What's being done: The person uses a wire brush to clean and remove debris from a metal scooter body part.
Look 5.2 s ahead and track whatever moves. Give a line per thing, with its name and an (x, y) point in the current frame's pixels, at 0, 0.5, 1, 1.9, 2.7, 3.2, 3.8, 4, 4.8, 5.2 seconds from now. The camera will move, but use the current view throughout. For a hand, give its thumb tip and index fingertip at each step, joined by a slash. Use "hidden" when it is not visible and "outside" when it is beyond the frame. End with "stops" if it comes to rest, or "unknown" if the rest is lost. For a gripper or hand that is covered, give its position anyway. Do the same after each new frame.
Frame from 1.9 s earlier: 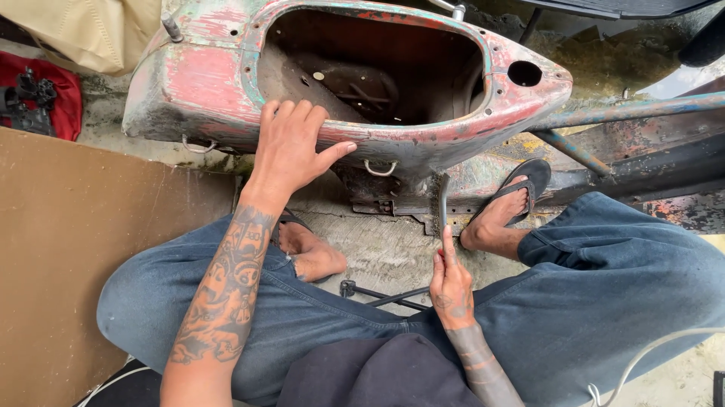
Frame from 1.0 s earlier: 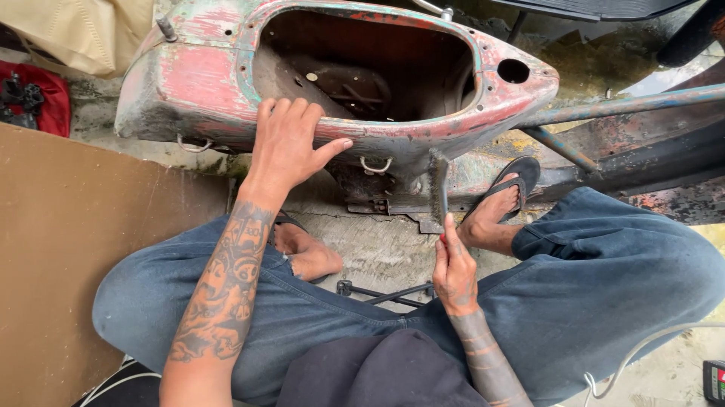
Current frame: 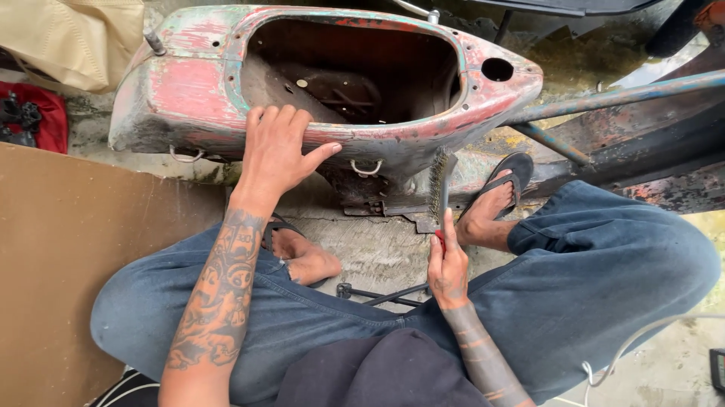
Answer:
wire brush with red handle: (441, 200) (432, 202) (432, 203) (446, 201) (438, 204) (422, 204) (438, 201) (415, 201) (432, 166) (424, 161)
right hand: (435, 240)/(448, 210) (428, 241)/(436, 212) (429, 240)/(440, 211) (438, 240)/(453, 209) (435, 242)/(444, 211) (422, 246)/(426, 216) (432, 237)/(443, 207) (411, 240)/(423, 212) (417, 188)/(434, 163) (411, 184)/(428, 161)

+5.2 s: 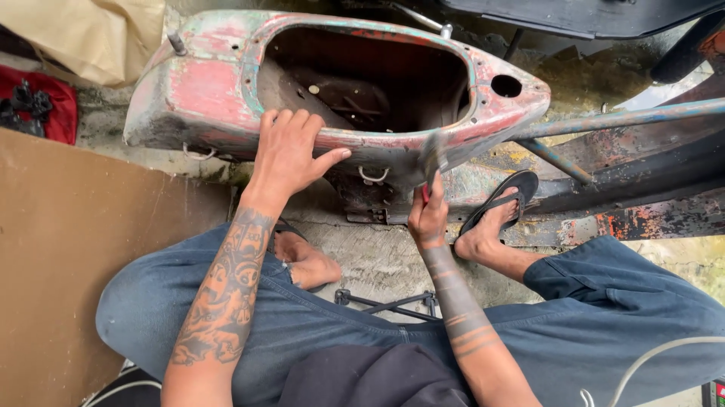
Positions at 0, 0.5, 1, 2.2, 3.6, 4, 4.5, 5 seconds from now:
wire brush with red handle: (431, 170) (430, 176) (428, 186) (440, 163) (435, 175) (448, 160) (434, 176) (430, 189)
right hand: (417, 191)/(435, 169) (418, 196)/(433, 176) (418, 206)/(431, 186) (422, 188)/(437, 166) (421, 191)/(432, 177) (431, 177)/(456, 156) (423, 188)/(430, 200) (423, 199)/(432, 211)

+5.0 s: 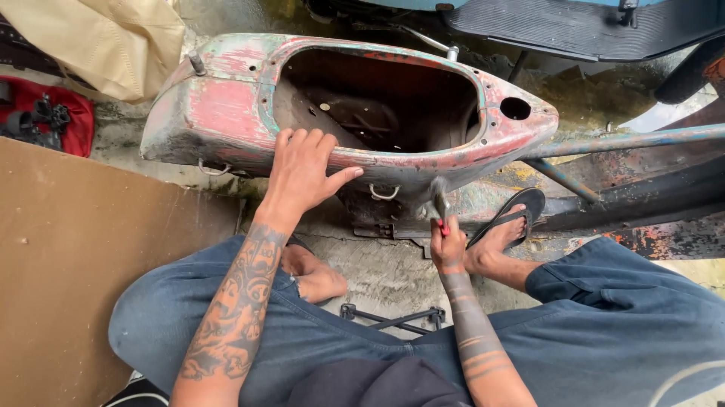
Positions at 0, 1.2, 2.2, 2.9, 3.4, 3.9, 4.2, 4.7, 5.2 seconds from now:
wire brush with red handle: (441, 208) (441, 186) (448, 197) (448, 204) (446, 202) (443, 197) (436, 215) (428, 202) (417, 188)
right hand: (433, 218)/(442, 230) (428, 205)/(434, 218) (436, 208)/(442, 224) (439, 218)/(442, 232) (430, 217)/(431, 230) (427, 212)/(430, 227) (429, 229)/(435, 243) (419, 217)/(429, 232) (414, 209)/(421, 223)

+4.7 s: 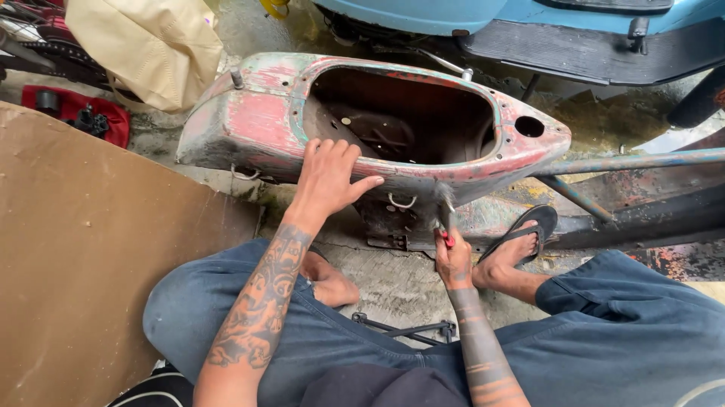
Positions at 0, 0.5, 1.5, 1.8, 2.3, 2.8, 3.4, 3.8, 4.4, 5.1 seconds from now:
wire brush with red handle: (444, 216) (434, 202) (445, 211) (433, 207) (426, 194) (429, 188) (451, 220) (448, 210) (444, 210) (457, 212)
left hand: (381, 183)/(354, 161) (382, 181)/(354, 161) (383, 182)/(356, 159) (383, 180)/(356, 157) (380, 180)/(359, 157) (369, 178)/(361, 155) stops
right hand: (435, 230)/(444, 245) (430, 222)/(437, 236) (441, 227)/(450, 241) (428, 221)/(438, 235) (430, 218)/(444, 234) (435, 214)/(449, 231) (458, 243)/(470, 258) (449, 234)/(462, 248) (448, 232)/(462, 246) (468, 237)/(479, 250)

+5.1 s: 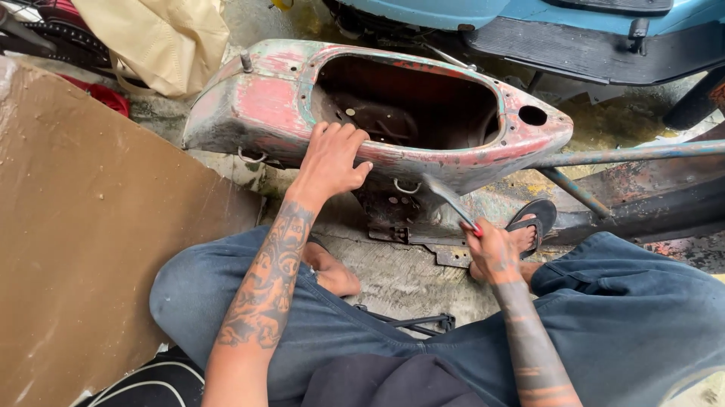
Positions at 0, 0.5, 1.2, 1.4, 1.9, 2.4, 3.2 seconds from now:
wire brush with red handle: (455, 203) (474, 206) (584, 228) (588, 219) (605, 229) (532, 194) (402, 198)
left hand: (368, 167)/(364, 141) (365, 168)/(362, 142) (392, 96)/(371, 74) (445, 220)/(467, 175) (476, 201)/(475, 154) (395, 176)/(408, 162) (295, 147)/(291, 118)
right hand: (466, 228)/(476, 241) (481, 233)/(490, 245) (556, 249)/(554, 262) (554, 242)/(549, 260) (576, 250)/(559, 259) (502, 217)/(507, 210) (409, 230)/(413, 228)

